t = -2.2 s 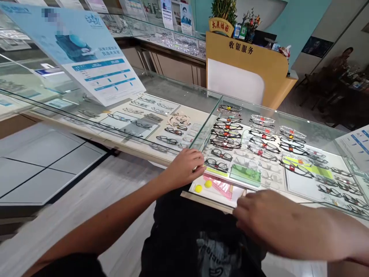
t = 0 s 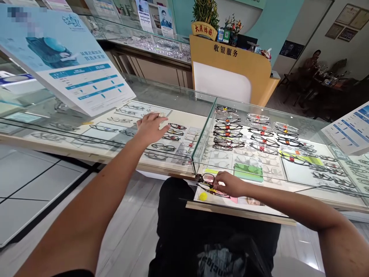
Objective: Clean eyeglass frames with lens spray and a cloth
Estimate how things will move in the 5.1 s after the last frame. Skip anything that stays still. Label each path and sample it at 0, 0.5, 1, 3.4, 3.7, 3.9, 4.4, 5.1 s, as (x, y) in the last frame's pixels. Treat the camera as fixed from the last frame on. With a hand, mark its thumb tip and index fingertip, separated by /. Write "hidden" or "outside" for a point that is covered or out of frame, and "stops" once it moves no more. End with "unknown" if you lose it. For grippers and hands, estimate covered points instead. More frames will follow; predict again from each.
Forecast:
dark round eyeglasses with red tag: (210, 184) (179, 138) (182, 125) (188, 120) stops
black eyeglasses with red tag: hidden hidden hidden hidden (212, 152) (209, 175) (195, 122) (194, 115)
left hand: (170, 124)/(168, 120) (161, 123)/(154, 119) stops
right hand: (213, 187)/(213, 189) (188, 142)/(190, 145) (189, 132)/(191, 133) unknown

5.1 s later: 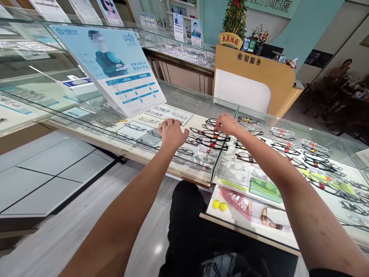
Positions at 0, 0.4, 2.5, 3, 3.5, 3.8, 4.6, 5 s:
clear pinkish eyeglasses with red tag: hidden hidden hidden hidden hidden (233, 205) (219, 110) (220, 108)
left hand: (186, 129)/(182, 124) (186, 128)/(182, 124) (183, 129)/(181, 132) (185, 130)/(183, 131) stops

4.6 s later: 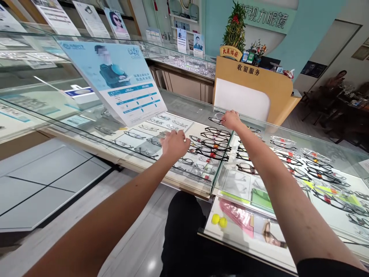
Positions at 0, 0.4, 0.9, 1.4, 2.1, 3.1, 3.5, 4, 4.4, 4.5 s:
dark round eyeglasses with red tag: (216, 137) (216, 137) (216, 137) (216, 137) (218, 129) stops
black eyeglasses with red tag: (218, 132) (218, 132) (218, 132) (217, 130) (220, 124) (223, 122) stops
black oval eyeglasses with red tag: (211, 145) (211, 145) (211, 145) (211, 145) (211, 145) (216, 133) stops
thick black eyeglasses with red tag: (209, 154) (209, 154) (209, 154) (209, 154) (209, 154) (209, 140) stops
right hand: (222, 121)/(221, 123) (222, 120)/(223, 121) (222, 118)/(223, 119) (215, 134)/(217, 135) (214, 133)/(215, 133) (209, 137)/(214, 140) (224, 128)/(222, 129) (217, 132)/(217, 132) stops

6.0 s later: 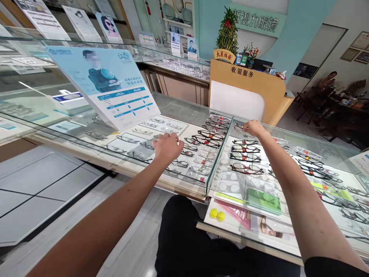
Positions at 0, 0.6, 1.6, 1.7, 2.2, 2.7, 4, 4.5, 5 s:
slim black eyeglasses with red tag: (246, 158) (246, 158) (246, 158) (246, 158) (242, 160) (237, 149) hidden hidden hidden
brown eyeglasses with red tag: (247, 169) (247, 169) (247, 169) (247, 169) (241, 164) (237, 154) hidden hidden hidden
left hand: (180, 140)/(178, 142) (180, 140)/(178, 142) (180, 140)/(178, 142) (179, 140)/(178, 142) (179, 141)/(177, 142) (179, 141)/(177, 143) (272, 144)/(269, 143) (277, 142)/(275, 142) (279, 160)/(274, 157)
right hand: (243, 129)/(243, 130) (245, 136)/(244, 137) (241, 142)/(241, 142) (243, 152)/(243, 150) (241, 163)/(244, 161) (228, 153)/(230, 150) unknown

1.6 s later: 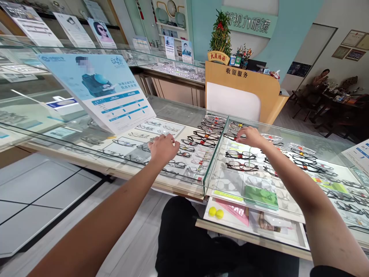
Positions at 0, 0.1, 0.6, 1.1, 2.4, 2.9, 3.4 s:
slim black eyeglasses with red tag: (240, 155) (240, 155) (238, 158) (233, 147) hidden hidden hidden
brown eyeglasses with red tag: (242, 166) (242, 166) (237, 161) (232, 152) hidden hidden hidden
left hand: (175, 141)/(174, 143) (175, 141)/(174, 143) (174, 141)/(173, 143) (175, 141)/(173, 143) (267, 141)/(264, 140) (272, 139)/(270, 139) (274, 156)/(269, 153)
right hand: (236, 141)/(237, 140) (238, 149)/(238, 148) (237, 160)/(239, 159) (223, 151)/(225, 149) unknown

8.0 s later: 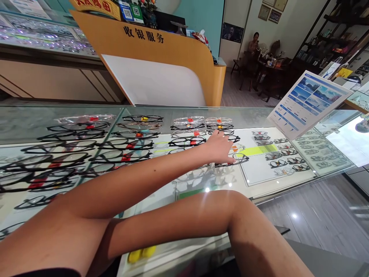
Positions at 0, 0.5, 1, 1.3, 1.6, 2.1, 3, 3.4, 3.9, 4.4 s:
black full-rim eyeglasses with red tag: (235, 158) (234, 156) (220, 139) (117, 114) (103, 116) (96, 111) (90, 108) (90, 110) (97, 113) (98, 114)
left hand: (235, 161)/(228, 150) (230, 156)/(229, 153) (211, 148)/(206, 146) (114, 116)/(121, 118) (96, 119)/(117, 120) (93, 117)/(111, 119) (92, 109)/(106, 117) (89, 110)/(107, 117) (91, 117)/(113, 121) (95, 119)/(115, 123)

